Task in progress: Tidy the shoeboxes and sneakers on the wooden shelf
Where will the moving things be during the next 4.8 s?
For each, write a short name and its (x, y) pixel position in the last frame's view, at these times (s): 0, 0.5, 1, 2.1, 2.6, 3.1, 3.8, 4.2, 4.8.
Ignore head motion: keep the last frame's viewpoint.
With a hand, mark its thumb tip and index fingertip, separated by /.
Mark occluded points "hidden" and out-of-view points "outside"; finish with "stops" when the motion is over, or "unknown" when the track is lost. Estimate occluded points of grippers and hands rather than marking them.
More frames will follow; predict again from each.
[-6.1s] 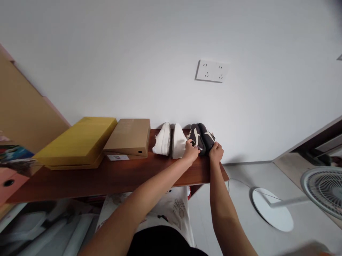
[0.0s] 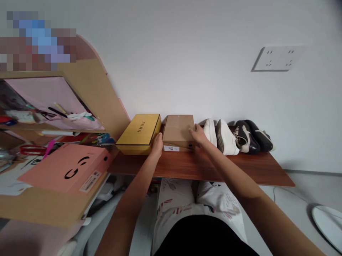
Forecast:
brown cardboard shoebox: hidden (181, 127) (172, 123) (181, 124) (179, 131) stops
white sneaker: (227, 139) (227, 139) (227, 139) (227, 139) (227, 139) (227, 139) (225, 134) (224, 134) (222, 132)

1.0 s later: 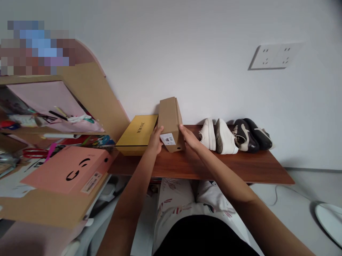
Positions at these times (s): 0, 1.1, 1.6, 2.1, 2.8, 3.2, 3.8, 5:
brown cardboard shoebox: (170, 124) (179, 124) (178, 132) stops
white sneaker: (226, 138) (226, 138) (226, 138) (226, 138) (224, 133) (223, 133) (221, 131) (220, 136)
black sneaker with cream laces: (244, 136) (244, 136) (244, 136) (244, 136) (244, 136) (244, 136) (244, 136) (238, 131)
left hand: (163, 127)/(163, 125) (166, 137)/(165, 138) (166, 138)/(164, 138) (164, 139)/(158, 138) (214, 141)/(206, 139) (211, 147)/(211, 140) (210, 148)/(210, 140) (248, 149)/(246, 143)
right hand: (180, 127)/(177, 127) (199, 131)/(195, 129) unknown

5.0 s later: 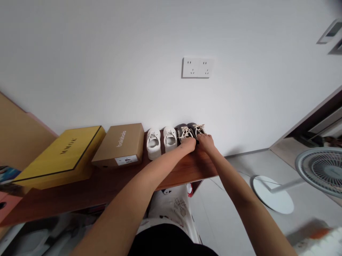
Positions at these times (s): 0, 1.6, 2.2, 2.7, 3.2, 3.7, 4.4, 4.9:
yellow shoebox: (65, 156) (53, 154) (76, 154) (73, 154) stops
brown cardboard shoebox: (120, 144) (125, 144) (129, 143) (124, 143) stops
left hand: (193, 150)/(193, 145) (46, 175)/(38, 179) (71, 186)/(76, 185) (70, 184)/(68, 183) (160, 153)/(158, 149) (151, 147)/(154, 149) (195, 145)/(193, 140) (188, 137)/(189, 138)
right hand: (199, 143)/(198, 140) (121, 154)/(141, 151) (116, 165)/(114, 160) (113, 173)/(115, 164) (166, 149)/(171, 145) (176, 146)/(178, 149) (196, 142)/(200, 139) (210, 138)/(211, 139)

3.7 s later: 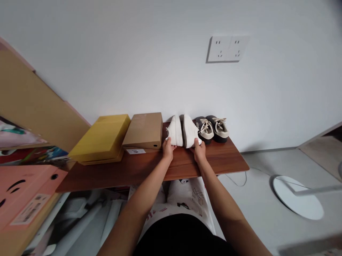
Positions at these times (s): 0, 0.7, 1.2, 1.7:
left hand: (170, 137)/(172, 139) (215, 138)/(213, 132) (208, 128)/(208, 130) (201, 143)/(194, 129)
right hand: (195, 137)/(196, 140) (216, 134)/(221, 131) (232, 131)/(233, 132) (234, 134)/(237, 132)

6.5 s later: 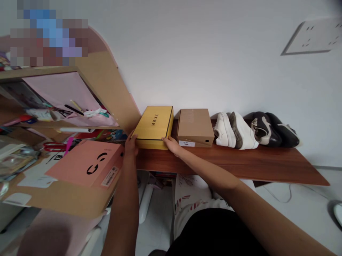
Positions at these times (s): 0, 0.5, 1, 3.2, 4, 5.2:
left hand: (137, 135)/(136, 131) (136, 136)/(129, 134) (177, 139)/(178, 136) (182, 132)/(179, 133) (179, 132)/(178, 134) (234, 140)/(226, 135)
right hand: (163, 138)/(162, 137) (166, 139)/(167, 135) (208, 124)/(209, 119) (213, 134)/(209, 132) unknown

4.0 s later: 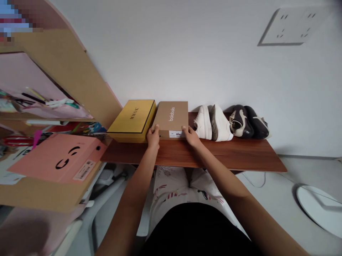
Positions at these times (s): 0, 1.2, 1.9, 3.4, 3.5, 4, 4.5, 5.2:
left hand: (157, 126)/(157, 127) (210, 133)/(203, 128) (206, 136)/(207, 128) (246, 137)/(243, 132) (246, 138)/(243, 132) (244, 138)/(244, 132) (213, 148)/(213, 137) (122, 130)/(119, 132)

